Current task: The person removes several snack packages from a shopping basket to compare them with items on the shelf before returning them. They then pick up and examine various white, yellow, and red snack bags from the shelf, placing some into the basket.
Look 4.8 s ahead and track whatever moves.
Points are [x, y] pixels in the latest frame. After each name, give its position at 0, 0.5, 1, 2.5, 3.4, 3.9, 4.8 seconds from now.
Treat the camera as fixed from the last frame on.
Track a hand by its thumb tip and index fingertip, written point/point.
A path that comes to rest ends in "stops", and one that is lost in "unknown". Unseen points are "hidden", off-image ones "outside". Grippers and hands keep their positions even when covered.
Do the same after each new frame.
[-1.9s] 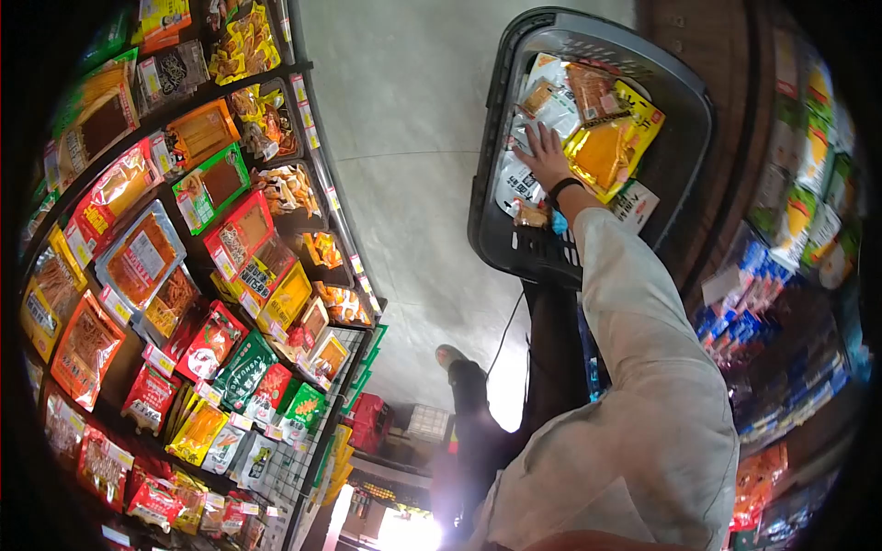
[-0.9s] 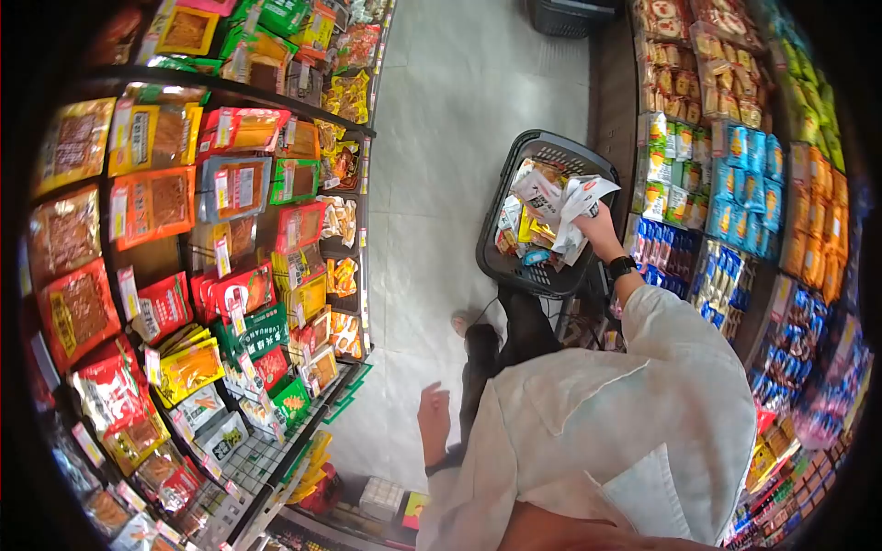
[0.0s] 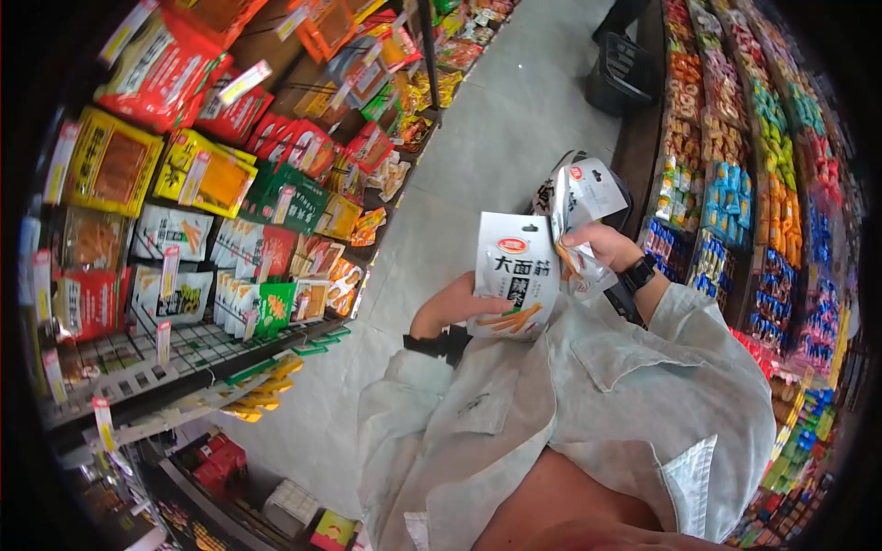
white spicy gluten snack bag: [515, 275] [401, 283] [364, 249] [286, 340] [259, 235] [241, 247] [208, 261]
white spicy gluten snack bag: hidden hidden hidden hidden [319, 285] [296, 285] [297, 330]
white spicy gluten snack bag: [582, 220] [480, 202] [415, 225] [308, 381] [298, 310] [293, 305] [278, 346]
left hand: [509, 307]/[515, 282] [421, 303]/[413, 287] [417, 251]/[417, 236] [305, 393]/[304, 366] [288, 322]/[290, 288] [282, 307]/[294, 281] [268, 355]/[272, 336]
right hand: [562, 242]/[546, 233] [474, 235]/[457, 224] [442, 255]/[417, 187] [298, 364]/[282, 359] [241, 211]/[238, 215] [222, 246]/[209, 241] [191, 256]/[189, 251]

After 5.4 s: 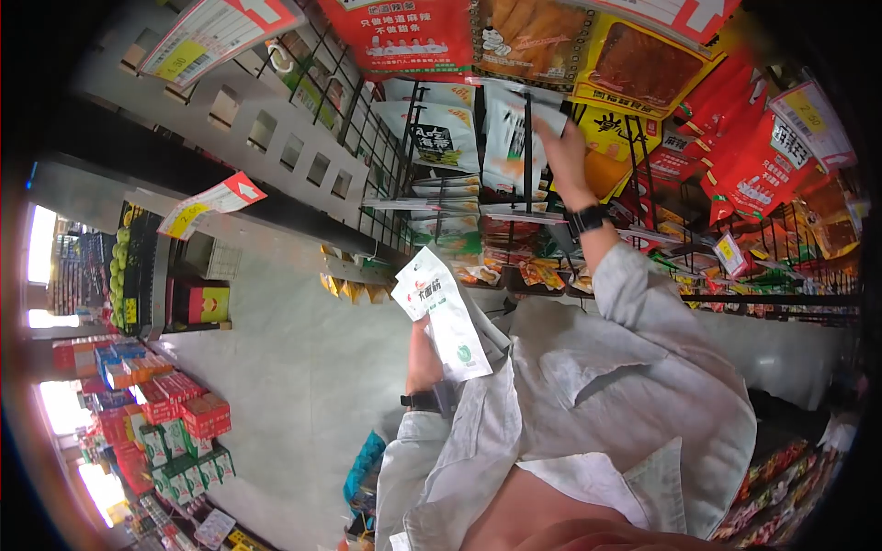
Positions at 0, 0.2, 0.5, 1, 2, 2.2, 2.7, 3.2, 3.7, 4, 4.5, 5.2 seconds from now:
white spicy gluten snack bag: [488, 328] [484, 315] [475, 281] [526, 282] [494, 255] [511, 244] [522, 233] [518, 185] [519, 134] stops
white spicy gluten snack bag: [449, 317] [447, 319] [445, 317] [451, 329] [449, 312] [472, 306] [482, 297] [500, 294] [490, 301] [529, 281] [512, 265] [515, 260]
white spicy gluten snack bag: [405, 295] [388, 302] [388, 291] [410, 288] [387, 289] [407, 284] [418, 271] [442, 266] [427, 281] [458, 284] [461, 274] [462, 270]
left hand: [428, 316]/[443, 301] [421, 323]/[436, 305] [418, 318]/[433, 299] [425, 321]/[447, 309] [420, 311]/[434, 291] [445, 306]/[461, 286] [459, 297]/[471, 279] [479, 294]/[492, 280] [471, 305]/[478, 290] [472, 297]/[474, 283] [499, 299]/[497, 279] [503, 288]/[496, 265]
right hand: [535, 119]/[536, 115] [531, 110]/[548, 104] [490, 223]/[483, 209] [536, 274]/[537, 259] [545, 271]/[535, 246] [537, 244]/[531, 221] [539, 230]/[540, 222] [534, 173]/[534, 163] [513, 240]/[512, 226] [537, 266]/[536, 234] [513, 284]/[516, 262] [544, 229]/[538, 213]

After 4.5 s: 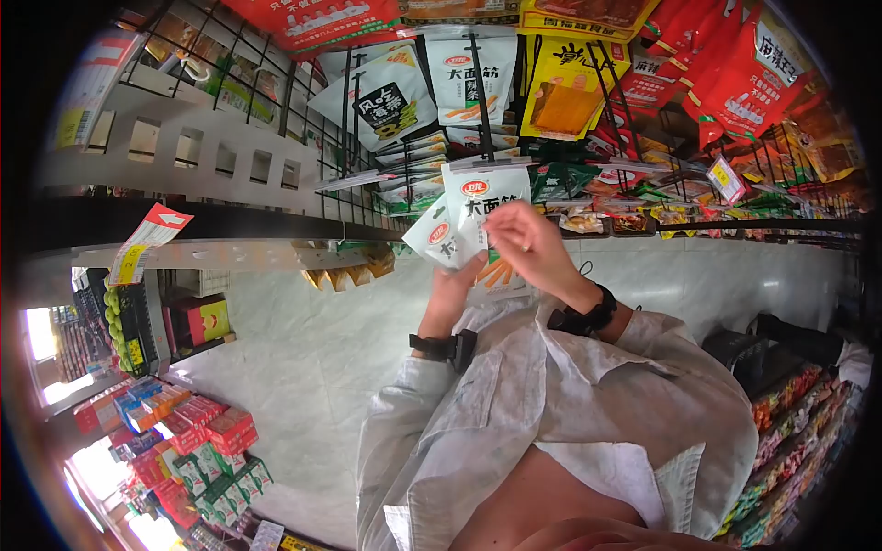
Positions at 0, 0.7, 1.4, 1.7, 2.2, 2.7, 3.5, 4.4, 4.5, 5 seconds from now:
white spicy gluten snack bag: [489, 220] [491, 214] [475, 87] [475, 84] [475, 84] [475, 84] [475, 84] hidden hidden hidden
white spicy gluten snack bag: [438, 238] [439, 235] [449, 243] [431, 237] [495, 214] [478, 224] [475, 194] [474, 88] stops
left hand: [482, 258]/[477, 237] [484, 246]/[473, 223] [459, 259]/[456, 242] [438, 246]/[446, 228] [510, 250]/[493, 208] [468, 229]/[468, 213] [475, 199]/[472, 185] [472, 185]/[459, 172] [479, 240]/[477, 228] [411, 329]/[407, 332]
right hand: [492, 242]/[491, 217] [514, 176]/[505, 160] [513, 63]/[539, 58] [475, 262]/[464, 214] [494, 245]/[490, 197] [522, 189]/[517, 174] [527, 167]/[527, 161] [565, 254]/[565, 246] [555, 280]/[556, 272] [569, 411]/[569, 408]

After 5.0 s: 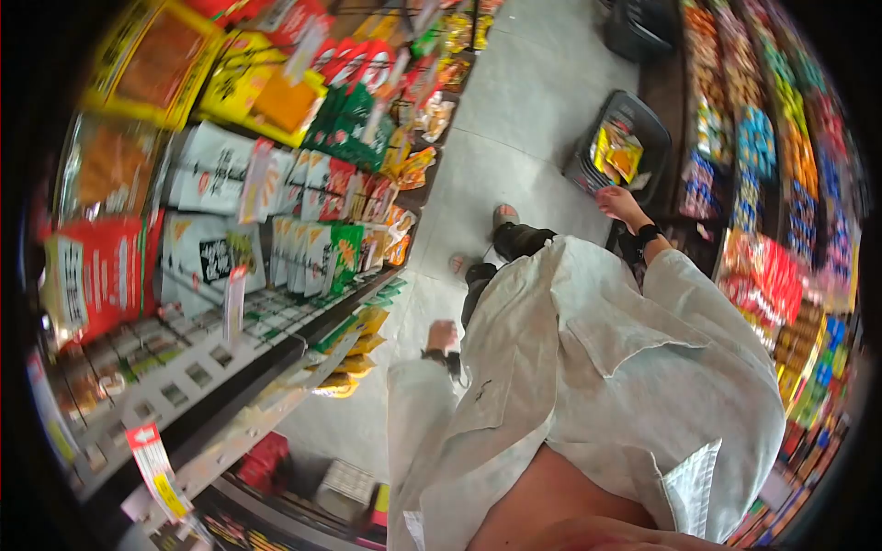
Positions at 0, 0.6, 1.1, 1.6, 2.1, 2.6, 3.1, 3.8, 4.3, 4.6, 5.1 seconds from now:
yellow snack bag: [620, 154] [620, 154] [620, 154] [620, 154] [622, 159] [617, 159] [635, 144] [573, 104] [508, 141] [531, 99] [479, 91]
yellow snack bag: hidden [603, 150] [603, 150] [603, 150] [603, 150] [601, 148] [618, 130] [567, 137] [438, 166] [487, 132] [447, 146]
left hand: [456, 322]/[457, 327] [484, 254]/[484, 256] [528, 236]/[521, 240] [572, 213]/[570, 215] [600, 223]/[597, 226] [615, 174]/[611, 175] [615, 187]/[610, 188] [557, 140]/[537, 136] [531, 165]/[486, 153] [554, 135]/[506, 132] [499, 136]/[470, 147]
right hand: [599, 195]/[596, 194] [646, 246]/[644, 250] [661, 210]/[659, 216] [647, 189]/[644, 193] [620, 170]/[612, 178] [610, 167]/[609, 181] [630, 152]/[626, 156] [628, 160]/[615, 146] [579, 144]/[556, 126] [532, 56]/[512, 52] [454, 38]/[443, 44]

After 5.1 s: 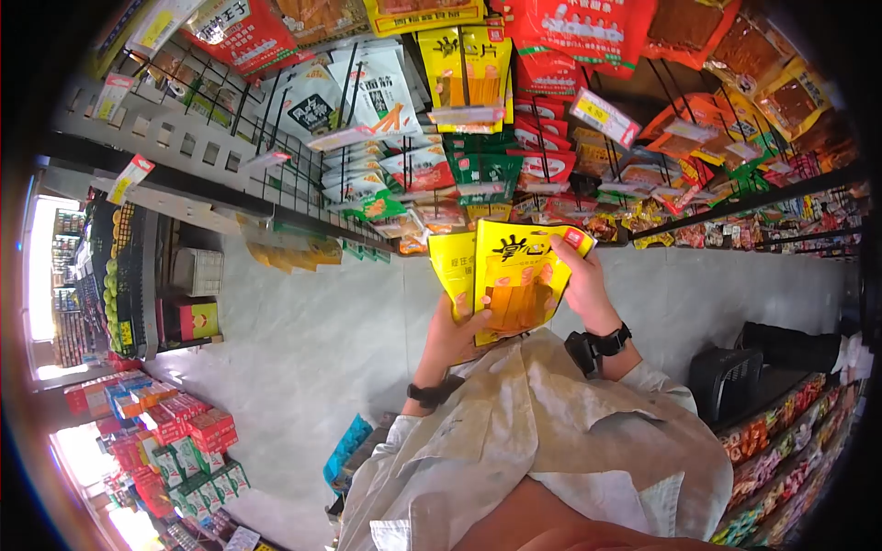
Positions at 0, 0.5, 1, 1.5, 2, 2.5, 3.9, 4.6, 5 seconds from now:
yellow snack bag: [525, 280] [474, 175] [470, 155] [466, 80] [468, 82] [468, 82] [468, 82] hidden hidden
yellow snack bag: [455, 273] [421, 178] [419, 161] [396, 191] [453, 245] [512, 277] [478, 167] [467, 100] [468, 87]
left hand: [485, 313]/[470, 291] [444, 209]/[436, 200] [428, 187]/[420, 182] [388, 202]/[387, 200] [452, 224]/[489, 240] [449, 319]/[483, 310] [430, 192]/[435, 198] [431, 180]/[429, 165] [458, 226]/[464, 225]
right hand: [555, 240]/[547, 232] [489, 126]/[489, 121] [489, 95]/[488, 94] [485, 51]/[509, 45] [494, 208]/[485, 185] [550, 222]/[542, 214] [498, 130]/[498, 124] [486, 54]/[494, 51] [521, 148]/[524, 147]

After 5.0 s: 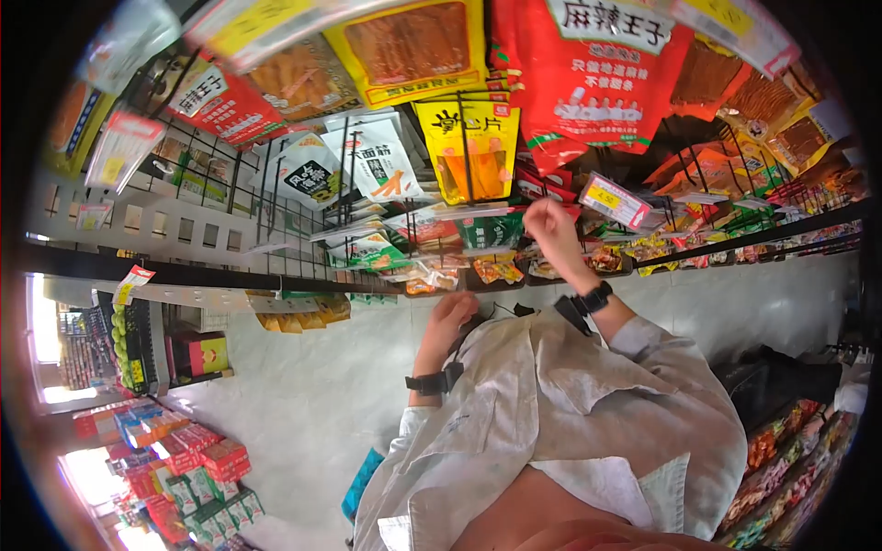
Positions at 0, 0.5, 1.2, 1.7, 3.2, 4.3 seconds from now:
yellow snack bag: hidden hidden [588, 445] [588, 445] [577, 446] [510, 445]
clear bag of brown snacks with red top: hidden hidden hidden hidden [594, 432] [553, 439]
left hand: [465, 301]/[471, 296] [525, 373]/[522, 365] [413, 373]/[424, 374] [435, 445]/[434, 438] [452, 488]/[441, 483] [507, 435]/[520, 418]
right hand: [527, 220]/[530, 220] [585, 353]/[585, 355] [550, 486]/[547, 489] [547, 505]/[547, 504] [586, 442]/[584, 443] [544, 474]/[556, 450]

